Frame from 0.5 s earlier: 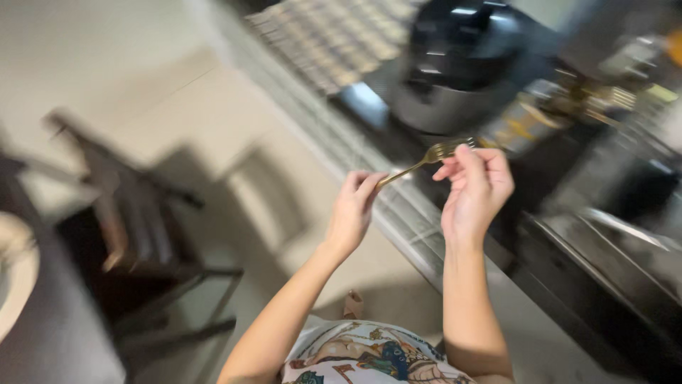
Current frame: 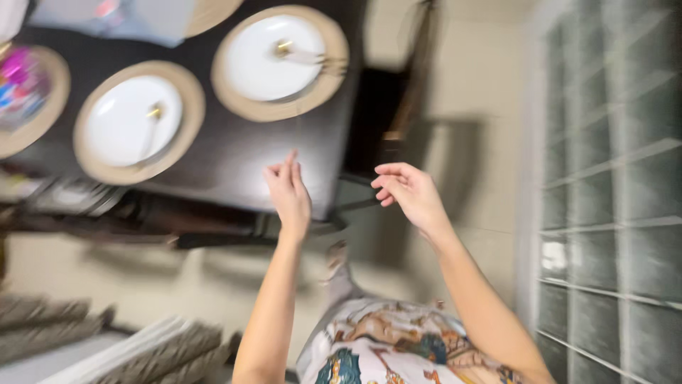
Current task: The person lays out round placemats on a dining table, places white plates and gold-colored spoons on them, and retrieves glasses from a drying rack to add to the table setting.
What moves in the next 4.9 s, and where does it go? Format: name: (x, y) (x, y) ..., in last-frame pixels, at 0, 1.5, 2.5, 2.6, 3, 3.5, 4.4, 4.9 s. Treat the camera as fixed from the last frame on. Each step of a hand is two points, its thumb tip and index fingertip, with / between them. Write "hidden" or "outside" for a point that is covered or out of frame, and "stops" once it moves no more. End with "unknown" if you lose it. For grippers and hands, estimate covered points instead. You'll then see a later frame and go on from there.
left hand: (297, 164)/(296, 151) (507, 126)/(522, 99) unknown
right hand: (385, 178)/(379, 171) (530, 176)/(524, 168) unknown

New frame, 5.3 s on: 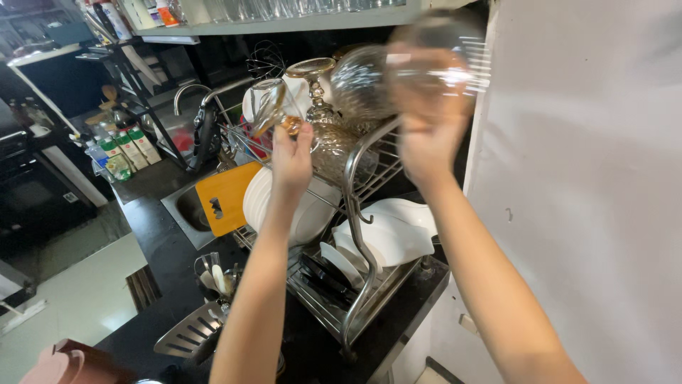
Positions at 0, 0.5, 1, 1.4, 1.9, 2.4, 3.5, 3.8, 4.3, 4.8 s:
amber textured glass goblet: (389, 79) (518, 134) (478, 179) (375, 279) outside hidden hidden hidden hidden hidden
amber textured glass goblet: (328, 146) (389, 120) (403, 119) (403, 119) hidden hidden hidden hidden hidden hidden
left hand: (303, 125)/(301, 126) (389, 94)/(377, 87) (397, 94)/(392, 69) (270, 276)/(284, 255) outside unknown
right hand: (403, 99)/(424, 54) (565, 135)/(571, 128) (523, 175)/(524, 166) (414, 248)/(407, 224) outside unknown

